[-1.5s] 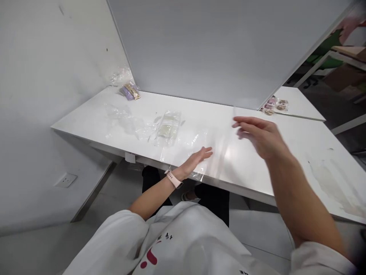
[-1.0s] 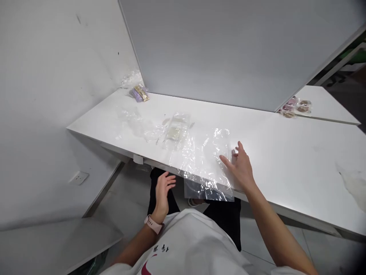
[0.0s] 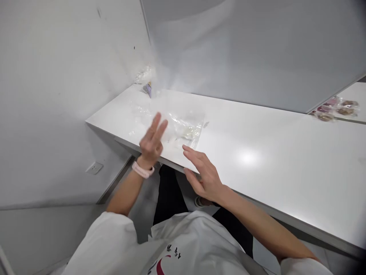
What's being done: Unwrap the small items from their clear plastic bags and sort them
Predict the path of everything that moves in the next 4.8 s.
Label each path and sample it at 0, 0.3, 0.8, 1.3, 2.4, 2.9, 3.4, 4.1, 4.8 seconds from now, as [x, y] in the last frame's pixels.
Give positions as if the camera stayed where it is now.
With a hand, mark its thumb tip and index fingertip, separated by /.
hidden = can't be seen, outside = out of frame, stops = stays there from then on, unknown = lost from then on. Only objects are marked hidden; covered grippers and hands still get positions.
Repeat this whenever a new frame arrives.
large clear plastic bag: [169, 103] [153, 118] [135, 122] stops
clear bubble wrap sheet: [192, 130] [192, 125] [222, 129] [243, 137] [237, 136] [230, 149] [224, 148] [214, 142] [214, 142]
green and purple sachets: [190, 133] [191, 130] [222, 131] [251, 136] [272, 131] [274, 152] [274, 152] [263, 145] outside
left hand: [158, 125]/[161, 118] [152, 119]/[154, 116] [161, 116]/[162, 107] unknown
right hand: [188, 170]/[181, 150] [178, 147]/[175, 140] [214, 151]/[210, 148] [267, 132]/[247, 134] [264, 146]/[261, 135] [290, 160]/[289, 152] [290, 177]/[280, 170] [255, 152]/[264, 136] [365, 151]/outside

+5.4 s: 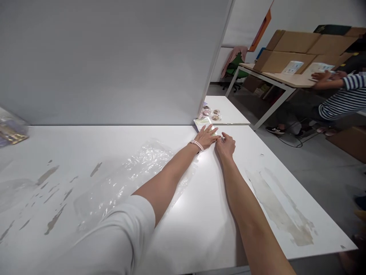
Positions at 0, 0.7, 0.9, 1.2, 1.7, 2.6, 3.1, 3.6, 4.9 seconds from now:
large clear plastic bag: [14, 191] [14, 191] [14, 191] [14, 191] [14, 191] [14, 191] [14, 191] [14, 191] [44, 223]
clear bubble wrap sheet: [132, 180] [132, 180] [132, 180] [132, 180] [138, 201] [119, 219] [12, 258] [31, 200] [13, 233]
green and purple sachets: [205, 126] [213, 122] [211, 118] [207, 113] [206, 127] [206, 127] [206, 127] hidden hidden
left hand: [217, 139]/[219, 138] [217, 134]/[219, 132] [212, 128]/[216, 126] [212, 127]/[217, 123] [165, 230]/[168, 194] outside outside outside outside

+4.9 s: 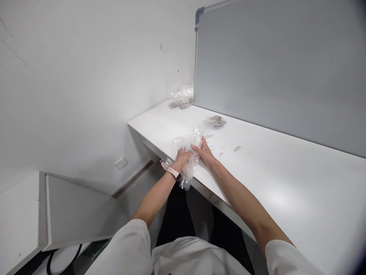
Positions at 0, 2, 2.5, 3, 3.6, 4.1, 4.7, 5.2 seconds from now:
large clear plastic bag: [186, 157] [184, 86] [183, 94] stops
clear bubble wrap sheet: [189, 153] [186, 84] [185, 89] stops
gold and purple sachets: [216, 121] [215, 123] [203, 115] [203, 116] [266, 174] [282, 186] [279, 186] [276, 179]
crumpled wrap with red snacks: [183, 97] [183, 97] [192, 106] [193, 106] [253, 148] [262, 156] [260, 158] [257, 163]
clear outer plastic bag: hidden hidden [185, 109] [187, 109] [230, 152] [253, 166] [255, 170] [251, 171]
left hand: [195, 154]/[193, 148] [190, 95]/[182, 92] [189, 109]/[184, 103] [190, 106]/[186, 104] [250, 161]/[244, 145] [250, 176]/[250, 152] [253, 177]/[253, 152] [257, 177]/[250, 153]
right hand: [193, 145]/[199, 133] [207, 125]/[206, 123] [196, 114]/[200, 107] [197, 117]/[194, 114] [244, 182]/[249, 160] [265, 192]/[263, 173] [269, 194]/[264, 175] [268, 192]/[265, 175]

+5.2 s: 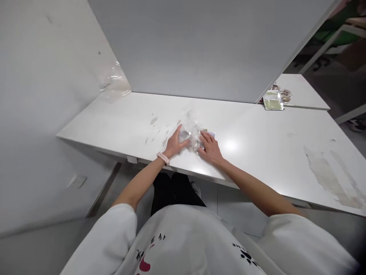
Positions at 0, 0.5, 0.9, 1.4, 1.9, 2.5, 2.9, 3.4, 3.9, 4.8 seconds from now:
gold and purple sachets: [207, 136] [214, 133] [219, 132] [219, 136] stops
crumpled wrap with red snacks: [193, 130] [201, 130] [207, 127] stops
clear outer plastic bag: [186, 137] [177, 137] [189, 140] [189, 151] [189, 146] [186, 150] [185, 150] [169, 148] [160, 149] [146, 149]
small clear plastic bag: hidden [178, 141] [189, 137] [190, 145] [189, 146] [185, 144] [184, 144] [185, 145] [184, 142] [185, 140]
left hand: [190, 140]/[182, 125] [176, 135]/[173, 133] [183, 129]/[188, 129] [185, 134]/[191, 134] [184, 135]/[185, 134] [182, 135]/[180, 133] [180, 137]/[177, 133] [170, 135]/[174, 135] [153, 133]/[146, 119] [158, 145]/[157, 135]
right hand: [200, 147]/[197, 137] [210, 145]/[208, 134] [213, 141]/[211, 130] [190, 150]/[190, 135] [195, 143]/[193, 138] [177, 153]/[180, 139] [173, 160]/[175, 149] [188, 151]/[184, 140] [188, 147]/[187, 139] [207, 148]/[206, 141]

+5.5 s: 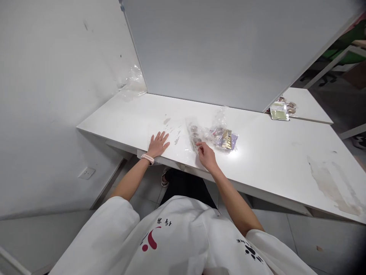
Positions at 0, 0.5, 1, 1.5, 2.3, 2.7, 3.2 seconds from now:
small clear plastic bag: [195, 136] [204, 145] [192, 146] stops
reddish brown wrapped snack: [197, 142] [188, 140] [182, 143] [187, 141] [186, 123] [281, 136] [301, 125]
round brown wrapped snack: [194, 131] [185, 127] [185, 127] [185, 127] [185, 121] [285, 132] [303, 123]
left hand: [169, 143]/[169, 134] [160, 144]/[162, 135] [175, 132]/[173, 125] [175, 132]/[173, 126] [175, 131]/[173, 125] [181, 126]/[179, 121] [279, 134]/[284, 127]
right hand: [200, 149]/[196, 146] [220, 153]/[218, 150] [177, 148]/[179, 136] [185, 142]/[184, 134] [182, 124]/[180, 118] [283, 127]/[288, 125] [300, 120]/[311, 119]

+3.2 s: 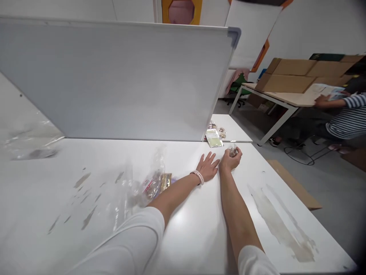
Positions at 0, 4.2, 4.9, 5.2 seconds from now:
gold and purple sachets: [166, 182] [166, 182] [166, 182] [169, 196]
crumpled wrap with red snacks: [152, 182] [152, 182] [147, 192] [138, 211]
left hand: [218, 168]/[220, 158] [82, 227]/[83, 210] [64, 217]/[67, 202] [74, 209]/[74, 200]
right hand: [229, 150]/[237, 147] [217, 180]/[217, 170] [133, 224]/[124, 216] [164, 229]/[166, 205]

